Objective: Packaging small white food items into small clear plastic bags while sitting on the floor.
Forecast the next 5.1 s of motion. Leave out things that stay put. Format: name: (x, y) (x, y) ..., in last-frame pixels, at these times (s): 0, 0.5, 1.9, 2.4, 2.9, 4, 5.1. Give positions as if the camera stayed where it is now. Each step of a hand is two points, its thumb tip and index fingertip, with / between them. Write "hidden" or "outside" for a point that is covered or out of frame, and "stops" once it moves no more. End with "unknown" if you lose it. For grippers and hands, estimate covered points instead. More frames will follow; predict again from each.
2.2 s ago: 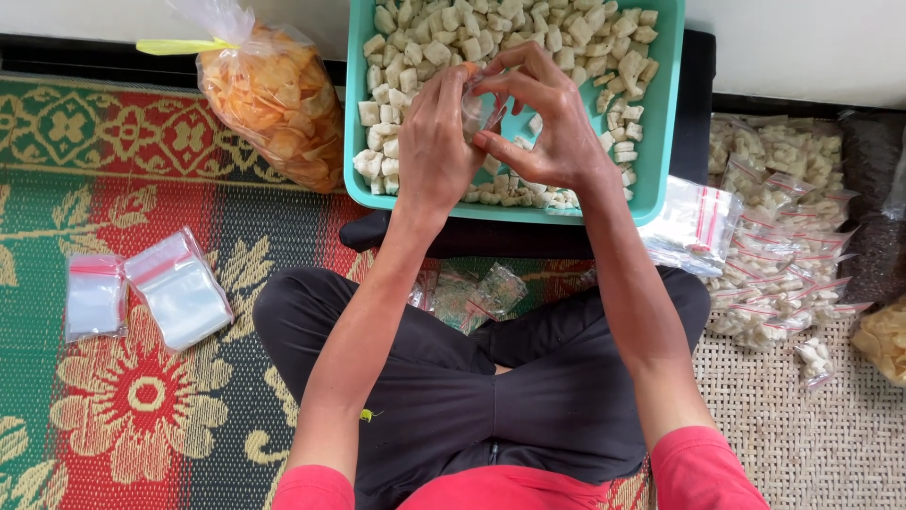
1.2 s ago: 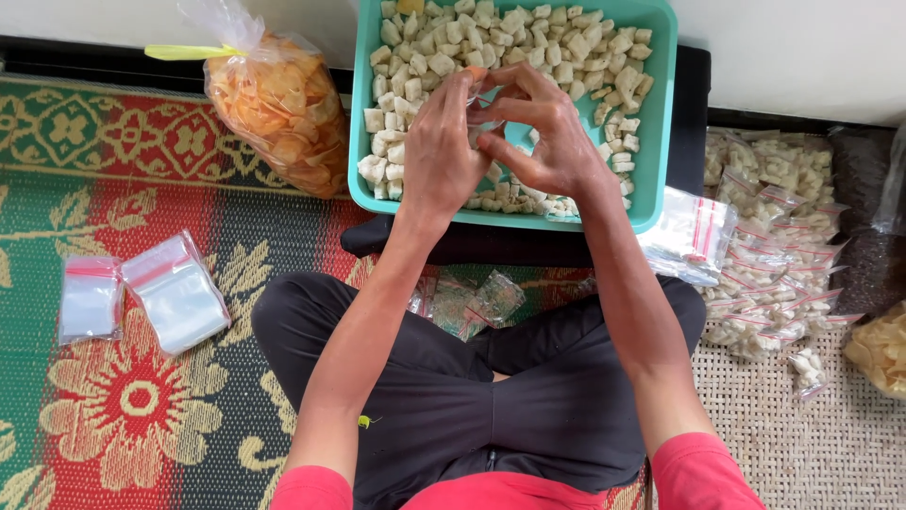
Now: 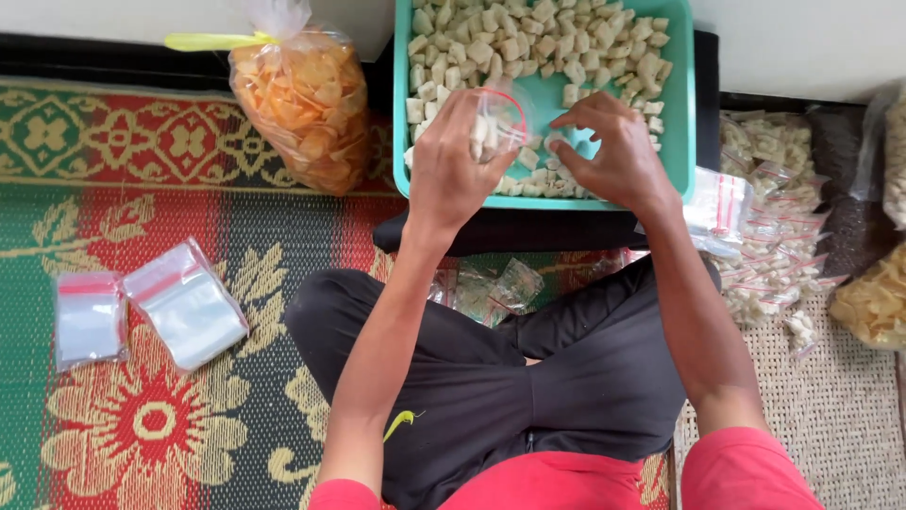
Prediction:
white snack piece: hidden hidden (595, 147) (559, 93) hidden hidden hidden
left hand: (511, 145)/(489, 102) (518, 149)/(492, 94) (502, 146)/(495, 91) (509, 151)/(483, 103) (510, 158)/(497, 98) stops
right hand: (558, 146)/(556, 127) (557, 160)/(550, 147) (585, 157)/(578, 140) (554, 112)/(574, 69) (517, 158)/(517, 124) (529, 135)/(528, 124) (545, 111)/(536, 108)

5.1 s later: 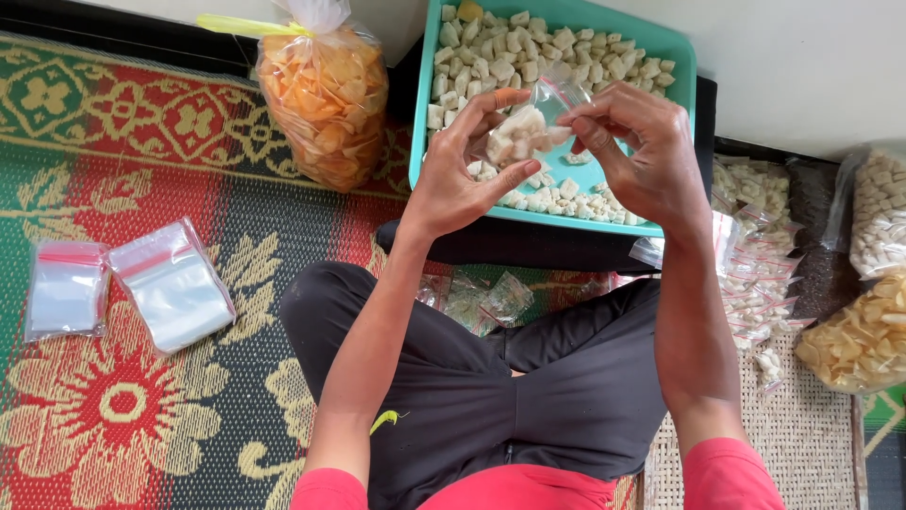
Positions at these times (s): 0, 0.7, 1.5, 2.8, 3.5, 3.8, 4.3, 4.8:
small clear zip bag with white snacks: (529, 125) (539, 105) (515, 130) (508, 135) (510, 138) (509, 139) stops
white snack piece: hidden hidden hidden (555, 151) (532, 120) hidden hidden hidden
left hand: (539, 171)/(527, 99) (518, 176)/(512, 66) (519, 162)/(498, 102) (517, 159)/(504, 98) (525, 152)/(504, 97) (533, 148)/(503, 103) (533, 147)/(500, 100) (529, 148)/(508, 93)
right hand: (571, 128)/(563, 124) (590, 112)/(586, 117) (550, 140)/(541, 127) (548, 167)/(551, 156) (546, 118)/(563, 111) (525, 125)/(523, 122) (522, 147)/(521, 134) (513, 155)/(516, 142)

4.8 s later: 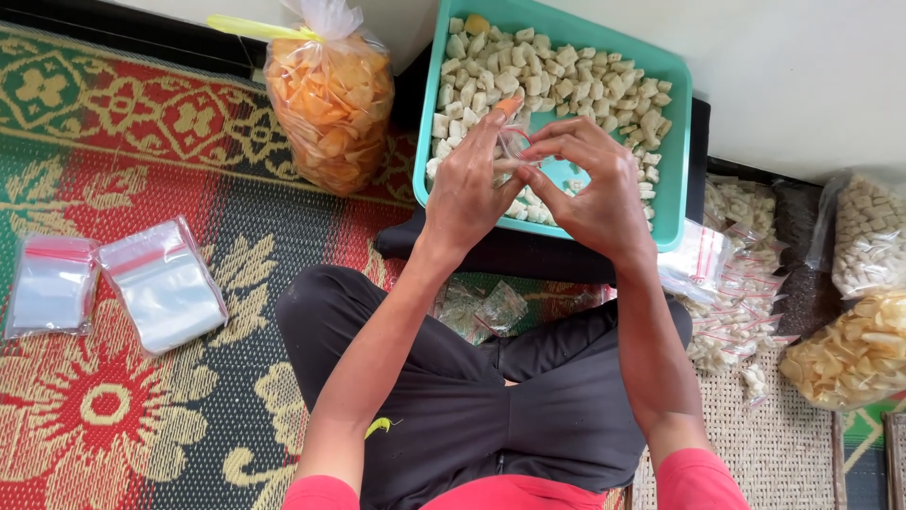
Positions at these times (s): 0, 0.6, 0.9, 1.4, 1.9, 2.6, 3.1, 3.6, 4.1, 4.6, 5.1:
small clear zip bag with white snacks: (511, 147) (533, 132) (531, 134) (542, 158) (539, 167) (529, 152) (532, 146) (517, 164) (510, 170) stops
left hand: (534, 160)/(517, 107) (541, 160)/(519, 100) (542, 162)/(521, 115) (551, 167)/(537, 128) (536, 156)/(532, 158) (545, 169)/(533, 139) (536, 178)/(526, 132) (523, 193)/(525, 145) (534, 168)/(533, 161) (530, 160)/(528, 158) (526, 163)/(522, 157)
right hand: (520, 166)/(523, 155) (572, 129)/(569, 132) (558, 139)/(559, 133) (570, 158)/(578, 163) (572, 163)/(571, 160) (548, 156)/(556, 147) (538, 164)/(548, 121) (534, 162)/(537, 147) (524, 168)/(529, 157) (537, 163)/(539, 156) (535, 179)/(545, 143)

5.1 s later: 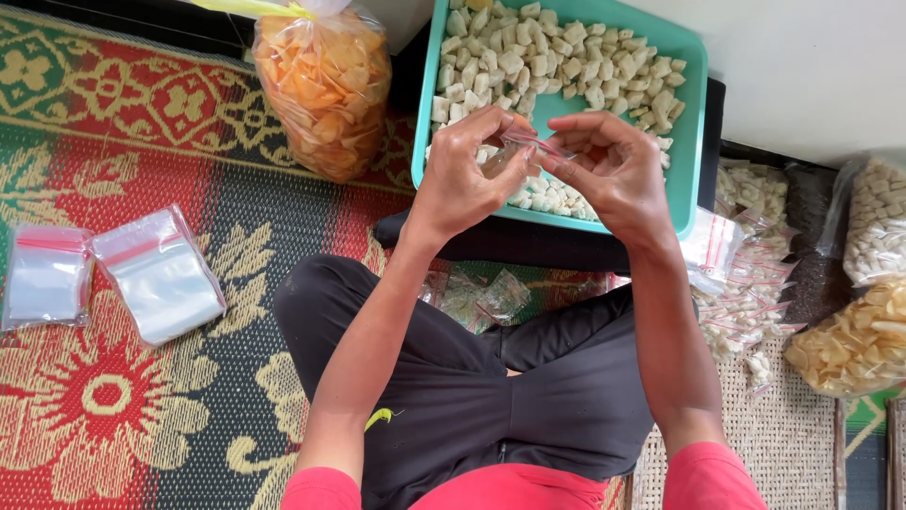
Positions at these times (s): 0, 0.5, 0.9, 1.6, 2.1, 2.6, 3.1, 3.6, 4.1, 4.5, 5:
small clear zip bag with white snacks: (521, 156) (525, 170) (526, 170) (531, 172) (542, 176) (544, 180) (571, 174) (618, 225) (706, 289) (804, 325) (860, 385)
left hand: (534, 147)/(530, 140) (535, 155)/(533, 154) (531, 144)/(529, 147) (540, 155)/(535, 157) (541, 150)/(539, 156) (543, 142)/(537, 155) (559, 158)/(559, 153) (607, 212)/(608, 204) (682, 266)/(679, 263) (758, 307)/(759, 305) (826, 379)/(824, 377)
right hand: (543, 163)/(554, 124) (547, 150)/(551, 139) (542, 154)/(548, 148) (544, 151)/(550, 158) (546, 154)/(546, 154) (549, 146)/(550, 150) (569, 164)/(575, 160) (614, 202)/(620, 200) (691, 252)/(707, 255) (776, 293)/(789, 296) (850, 364)/(854, 367)

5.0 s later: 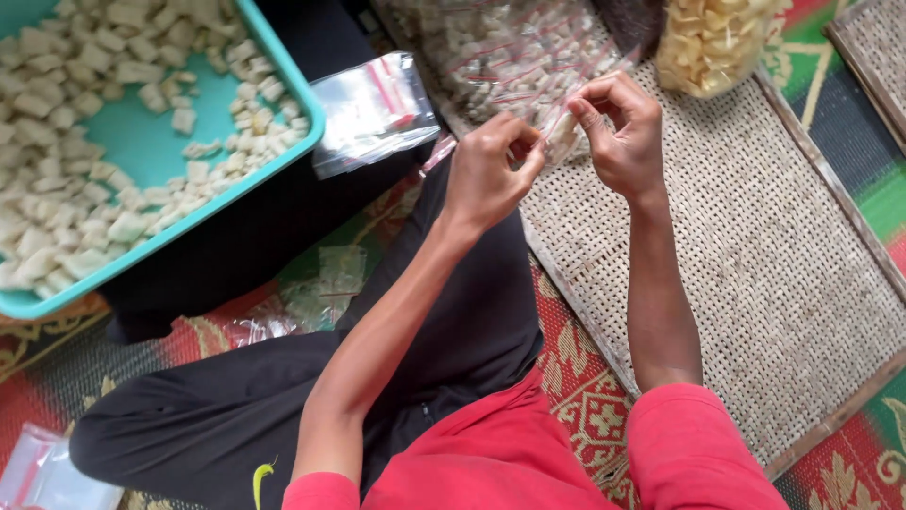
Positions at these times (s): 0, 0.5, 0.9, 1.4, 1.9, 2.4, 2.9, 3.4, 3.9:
small clear zip bag with white snacks: (562, 132) (605, 139) (588, 140) (570, 154) (546, 173) stops
left hand: (537, 150)/(536, 149) (578, 160)/(584, 148) (575, 173)/(564, 140) (548, 150)/(552, 140) (325, 213)/(329, 203) (311, 223)/(314, 215) (328, 206)/(330, 200) (285, 248)/(287, 240) (295, 270)/(294, 261)
right hand: (569, 106)/(573, 105) (620, 126)/(616, 120) (601, 136)/(603, 121) (562, 102)/(560, 92) (354, 165)/(351, 157) (361, 162)/(345, 148) (342, 152)/(335, 152) (307, 258)/(295, 253) (327, 261)/(324, 253)

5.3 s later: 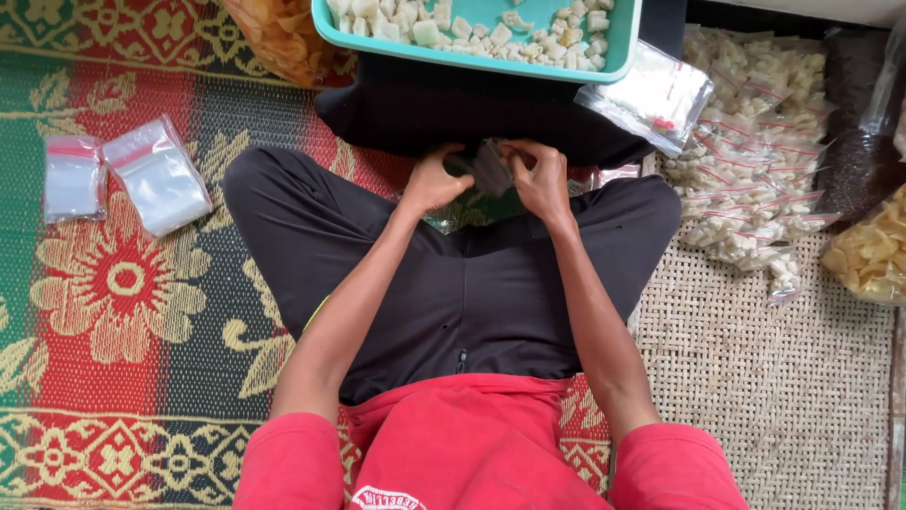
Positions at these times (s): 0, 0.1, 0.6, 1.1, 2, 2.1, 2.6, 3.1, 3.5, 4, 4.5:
empty clear zip bag with red strip: (488, 169) (488, 167) (498, 152) (513, 140) (503, 140) (515, 135) (534, 120) (539, 114) (534, 110) (526, 123) (538, 121)
left hand: (477, 181)/(462, 151) (481, 171)/(473, 146) (508, 155)/(500, 141) (504, 146)/(495, 140) (505, 149)/(506, 137) (505, 158)/(506, 141) (506, 171)/(505, 159) (508, 138)/(512, 132) (502, 134)/(502, 131) (488, 125)/(481, 112) (507, 136)/(501, 129)
right hand: (512, 152)/(500, 144) (506, 150)/(498, 144) (520, 128)/(513, 123) (542, 104)/(535, 101) (537, 112)/(528, 108) (555, 103)/(544, 98) (583, 94)/(571, 87) (585, 94)/(577, 91) (565, 94)/(566, 87) (562, 100)/(564, 91) (570, 97)/(574, 89)

